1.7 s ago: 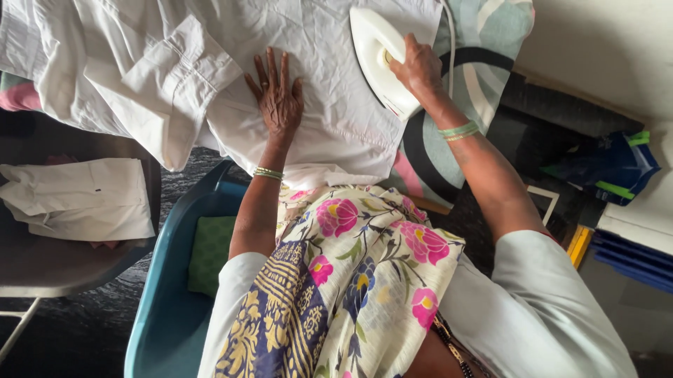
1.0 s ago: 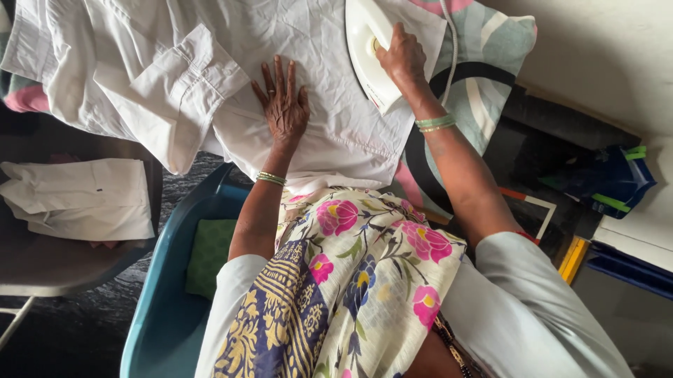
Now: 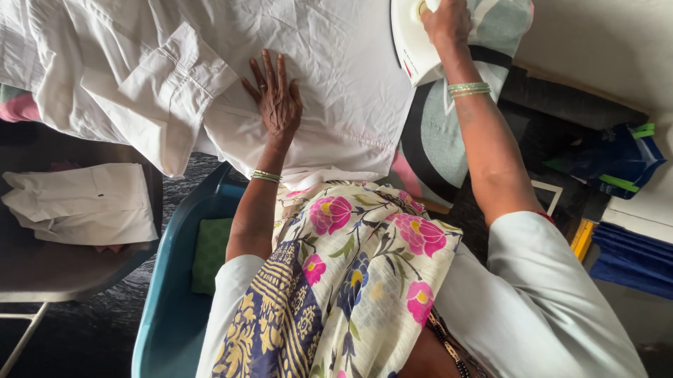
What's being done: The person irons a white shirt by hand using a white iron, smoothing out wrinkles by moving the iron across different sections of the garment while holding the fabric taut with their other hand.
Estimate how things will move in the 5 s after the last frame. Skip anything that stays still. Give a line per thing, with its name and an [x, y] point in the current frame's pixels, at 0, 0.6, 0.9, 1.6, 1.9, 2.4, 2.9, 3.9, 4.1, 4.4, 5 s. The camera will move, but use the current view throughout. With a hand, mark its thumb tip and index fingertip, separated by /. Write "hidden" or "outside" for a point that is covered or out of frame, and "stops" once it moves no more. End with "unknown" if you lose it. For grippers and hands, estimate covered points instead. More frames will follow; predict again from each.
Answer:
white clothes iron: [414, 31] [412, 61] [407, 90] [400, 132] [365, 129] [365, 132] [339, 84] [367, 72] [370, 40] [368, 30] [319, 36]
white long-sleeved shirt: [226, 76] [231, 98] [233, 92] [279, 104] [268, 113] [264, 115] [266, 113] [249, 91] [249, 86] [246, 86] [223, 88]
left hand: [295, 83]/[281, 56] [352, 97]/[342, 65] [300, 80]/[287, 51] [277, 83]/[264, 58] [263, 87]/[251, 68] [257, 87]/[250, 73] [258, 84]/[250, 68] [252, 85]/[249, 60] [252, 85]/[248, 60] [253, 87]/[248, 61] [250, 71]/[239, 43]
right hand: [424, 12]/outside [419, 42]/[431, 33] [418, 95]/[430, 70] [410, 143]/[407, 123] [377, 141]/[375, 122] [373, 143]/[373, 123] [351, 94]/[354, 65] [374, 70]/[387, 53] [373, 33]/[387, 12] [370, 22]/outside [322, 31]/[336, 13]

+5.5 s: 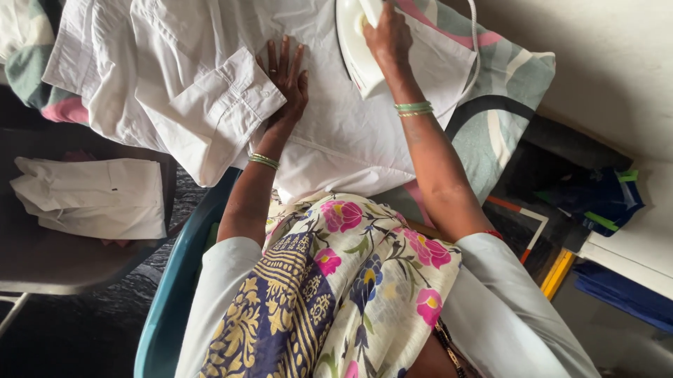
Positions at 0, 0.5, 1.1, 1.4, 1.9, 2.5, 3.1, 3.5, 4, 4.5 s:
white clothes iron: [360, 35] [355, 104] [421, 87] [439, 97] [353, 28] [325, 22] [325, 48] [362, 109] [333, 124] [316, 120]
white long-sleeved shirt: [271, 84] [274, 85] [291, 91] [290, 89] [276, 84] [275, 83] [280, 102] [280, 102] [257, 104] [264, 104]
left hand: [305, 73]/[301, 45] [303, 72]/[300, 45] [295, 66]/[287, 37] [294, 62]/[282, 33] [286, 53]/[266, 24] [284, 48]/[261, 19] [282, 57]/[265, 33] [238, 59]/[219, 48] [191, 76]/[182, 61] [180, 94]/[140, 77]
right hand: [366, 26]/[385, 7] [358, 107]/[375, 82] [432, 93]/[442, 65] [449, 98]/[459, 80] [363, 31]/[371, 2] [336, 21]/outside [331, 37]/[340, 14] [368, 114]/[377, 91] [343, 133]/[342, 110] [328, 128]/[326, 107]

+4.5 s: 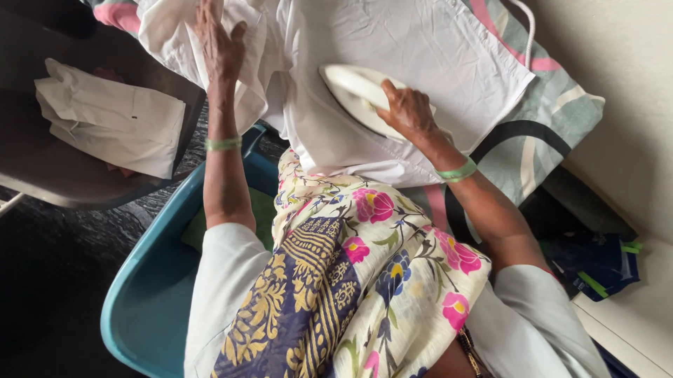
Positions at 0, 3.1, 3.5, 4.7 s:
white clothes iron: [371, 100] [450, 118] [418, 25] [402, 37]
white long-sleeved shirt: [321, 68] [342, 82] [335, 54] [326, 25]
left hand: [241, 28]/outside [419, 203]/[442, 192] [407, 177]/[431, 169] outside
right hand: [379, 113]/[387, 90] [461, 124]/[476, 104] [424, 24]/outside [410, 46]/[428, 30]

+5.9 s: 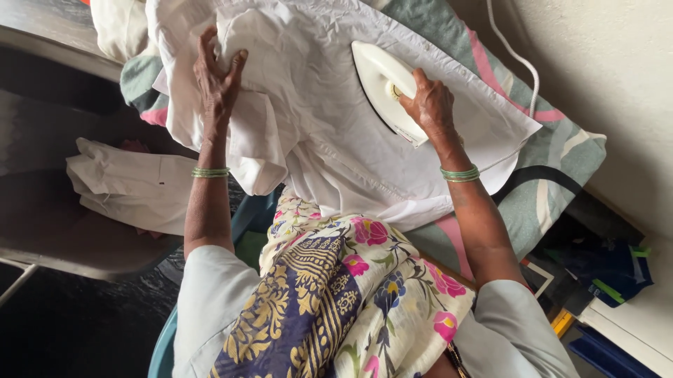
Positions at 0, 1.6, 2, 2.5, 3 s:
white clothes iron: [392, 91] [381, 79] [372, 55] [361, 42] [333, 19]
right hand: [402, 96]/[414, 80] [381, 84]/[407, 78] [374, 57]/[399, 44] [362, 45]/[387, 32] [337, 23]/[359, 1]

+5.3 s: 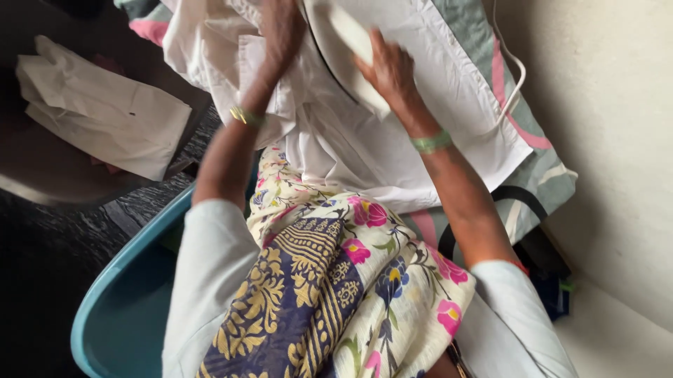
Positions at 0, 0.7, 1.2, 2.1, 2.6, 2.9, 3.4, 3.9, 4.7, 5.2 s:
white clothes iron: [349, 57] [389, 60] [370, 106] [382, 5] [397, 81] [385, 12] [372, 94] [384, 74] [404, 41] [377, 88]
white long-sleeved shirt: [342, 110] [349, 107] [338, 105] [351, 79] [348, 83] [354, 78] [358, 77] [357, 90] [362, 90] [357, 79]
left hand: [293, 5]/outside [314, 65]/[315, 40] [312, 96]/[297, 54] [331, 64]/[320, 18] [332, 68]/[322, 23] [327, 80]/[322, 34] [326, 86]/[322, 40] [324, 86]/[317, 42] [346, 39]/outside [322, 23]/outside
right hand: [354, 56]/[374, 26] [390, 54]/[413, 42] [374, 107]/[394, 96] [386, 5]/outside [402, 82]/[423, 68] outside [377, 103]/[400, 85] unknown

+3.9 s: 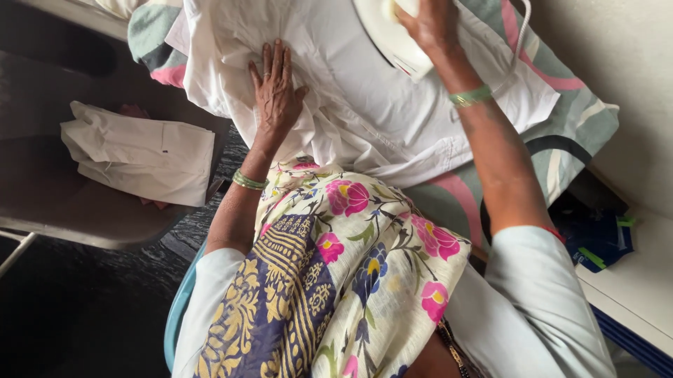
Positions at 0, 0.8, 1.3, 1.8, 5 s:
white clothes iron: [365, 53] [377, 10] [361, 71] [417, 43] outside
white long-sleeved shirt: [342, 79] [347, 78] [337, 68] [347, 85] [333, 60]
left hand: [308, 85]/[286, 44] [315, 30]/outside [285, 23]/outside [284, 29]/outside outside

